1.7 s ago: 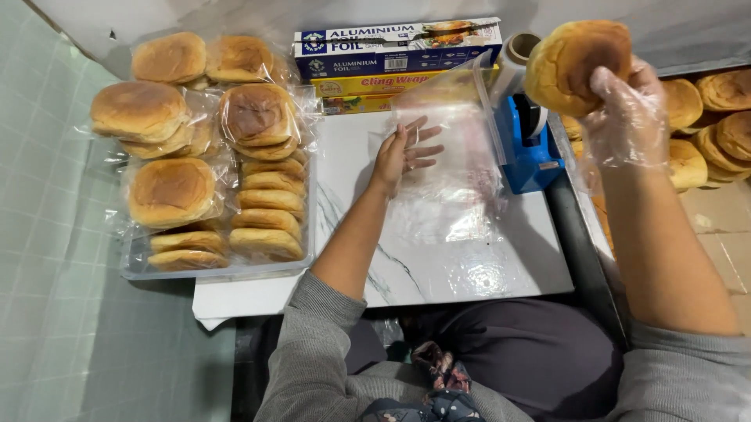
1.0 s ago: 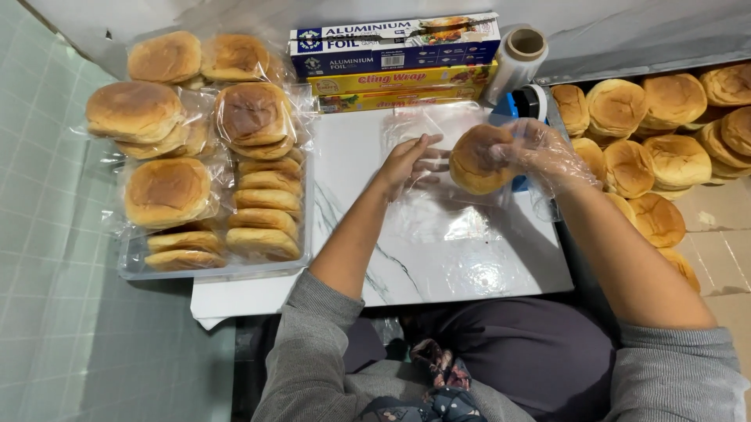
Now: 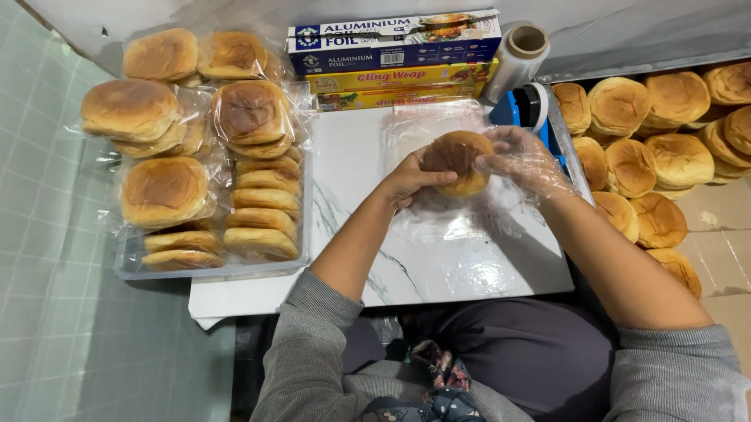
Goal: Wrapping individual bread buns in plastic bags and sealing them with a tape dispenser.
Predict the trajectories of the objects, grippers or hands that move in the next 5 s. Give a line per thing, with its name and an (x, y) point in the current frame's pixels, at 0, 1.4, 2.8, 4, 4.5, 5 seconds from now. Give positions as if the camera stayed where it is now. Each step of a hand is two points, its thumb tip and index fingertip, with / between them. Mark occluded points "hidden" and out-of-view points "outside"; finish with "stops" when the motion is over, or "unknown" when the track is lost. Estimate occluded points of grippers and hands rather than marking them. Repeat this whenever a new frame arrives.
round bread bun: (458, 164) (429, 138) (460, 170) (449, 150) stops
clear plastic bag: (465, 166) (440, 136) (458, 160) (453, 148) stops
left hand: (456, 175)/(454, 149) (427, 145)/(421, 134) (429, 132)/(436, 123) (420, 127)/(415, 136) (415, 124)/(411, 139) (413, 121)/(411, 138)
right hand: (478, 163)/(485, 135) (515, 133)/(502, 131) (482, 141)/(475, 137) (491, 135)/(493, 125) (492, 148)/(500, 120) (506, 144)/(513, 123)

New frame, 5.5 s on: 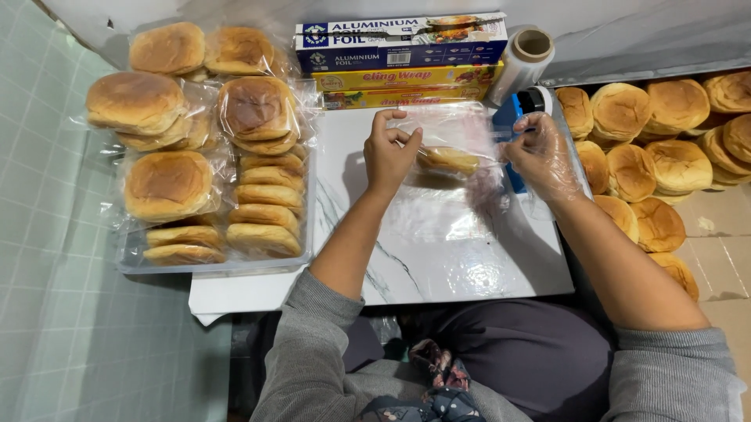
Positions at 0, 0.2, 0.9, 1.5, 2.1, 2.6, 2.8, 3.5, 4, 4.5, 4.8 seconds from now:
round bread bun: (447, 161) (446, 161) (427, 164) (449, 151) (441, 154) (436, 153) (439, 158) (454, 189) (454, 186) (426, 136) (382, 129)
clear plastic bag: (452, 151) (451, 152) (432, 156) (444, 151) (441, 161) (436, 161) (438, 166) (452, 193) (450, 190) (425, 135) (380, 125)
left hand: (417, 132)/(403, 119) (412, 130)/(404, 120) (402, 137)/(408, 121) (394, 109)/(387, 100) (439, 147)/(438, 138) (428, 142)/(428, 129) (432, 151)/(433, 132) (456, 188)/(462, 136) (454, 189)/(455, 133) (422, 129)/(399, 109) (369, 130)/(347, 116)
right hand: (507, 145)/(517, 128) (508, 148)/(514, 129) (434, 190)/(433, 149) (460, 169)/(467, 140) (451, 174)/(449, 149) (450, 202)/(454, 186) (464, 195)/(463, 174) (466, 165)/(470, 157) (490, 140)/(494, 143) (464, 178)/(466, 144) (466, 176)/(463, 149)

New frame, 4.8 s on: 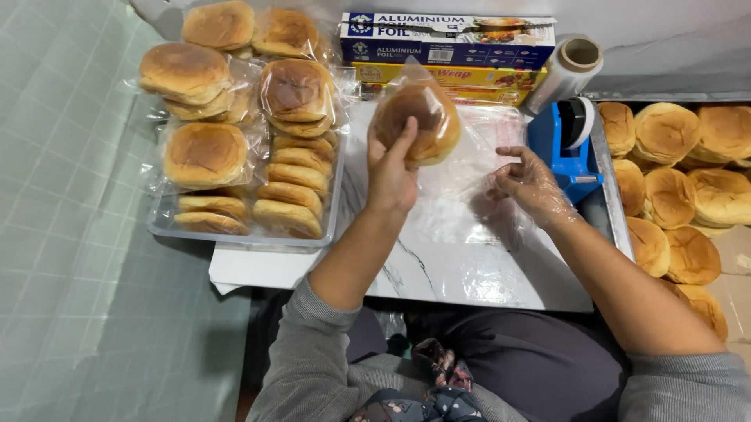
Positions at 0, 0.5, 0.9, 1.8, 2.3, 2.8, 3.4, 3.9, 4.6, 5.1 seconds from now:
round bread bun: (418, 123) (170, 138) (179, 135) (191, 138) (183, 147) stops
clear plastic bag: (417, 118) (164, 136) (175, 134) (191, 139) (182, 148) stops
clear plastic bag: hidden (465, 175) (465, 175) (465, 175) (465, 175) (465, 175) (465, 175) (471, 177) (477, 168) (485, 164)
left hand: (407, 121)/(386, 106) (152, 146)/(99, 152) (162, 141)/(75, 129) (168, 133)/(158, 137) (219, 166)/(175, 145) (474, 176)/(491, 165) (483, 199)/(486, 178) (483, 196)/(485, 191) (453, 139)/(457, 143) (497, 179)/(498, 165)
right hand: (497, 180)/(497, 152) (496, 175)/(495, 156) (496, 173)/(493, 159) (495, 175)/(490, 166) (504, 170)/(500, 160) (494, 202)/(502, 171) (501, 184)/(497, 179) (508, 174)/(505, 170) (522, 155)/(515, 152) (516, 157)/(514, 141)

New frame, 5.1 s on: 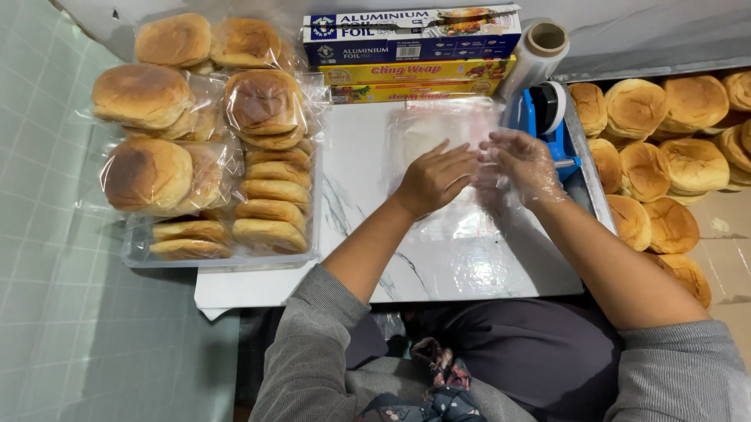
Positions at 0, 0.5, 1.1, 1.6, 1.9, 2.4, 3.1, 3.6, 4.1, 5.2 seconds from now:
clear plastic bag: (462, 161) (462, 155) (466, 154) (464, 151) (465, 155) (467, 140) (482, 148) (487, 153) (495, 171) (495, 182)
left hand: (476, 174)/(476, 159) (452, 152)/(438, 127) (449, 148)/(439, 151) (451, 151)/(446, 145) (445, 148)/(429, 150) (441, 144)/(433, 126) (455, 160)/(454, 140) (461, 175)/(464, 140) (468, 188)/(472, 142) (461, 158)/(456, 132)
right hand: (492, 149)/(489, 132) (492, 152)/(502, 142) (491, 157)/(500, 149) (500, 146)/(489, 138) (503, 141)/(494, 145) (543, 121)/(485, 127) (509, 150)/(483, 116) (520, 153)/(481, 121) (527, 132)/(471, 122) (507, 143)/(460, 127)

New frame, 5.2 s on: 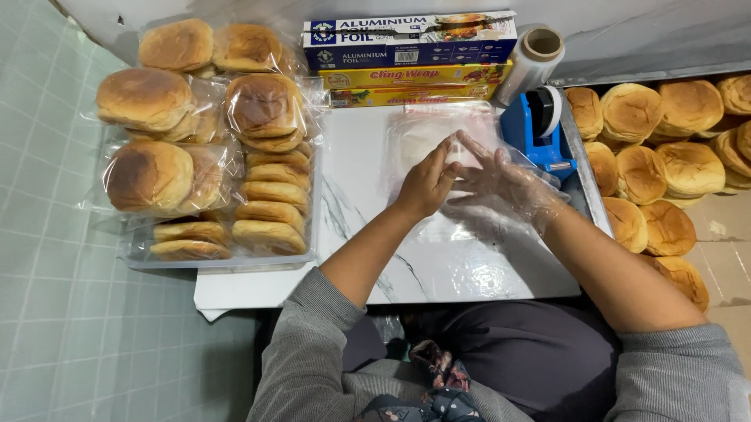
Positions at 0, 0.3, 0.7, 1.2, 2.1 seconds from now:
clear plastic bag: (489, 184) (490, 181) (492, 174) (473, 160) (452, 146)
left hand: (457, 161)/(452, 136) (453, 158)/(454, 136) (453, 155)/(459, 135) (437, 145)/(449, 128) (409, 136)/(416, 117)
right hand: (501, 146)/(456, 131) (499, 145)/(458, 128) (503, 141)/(459, 125) (534, 127)/(485, 113) (671, 213)/(687, 217)

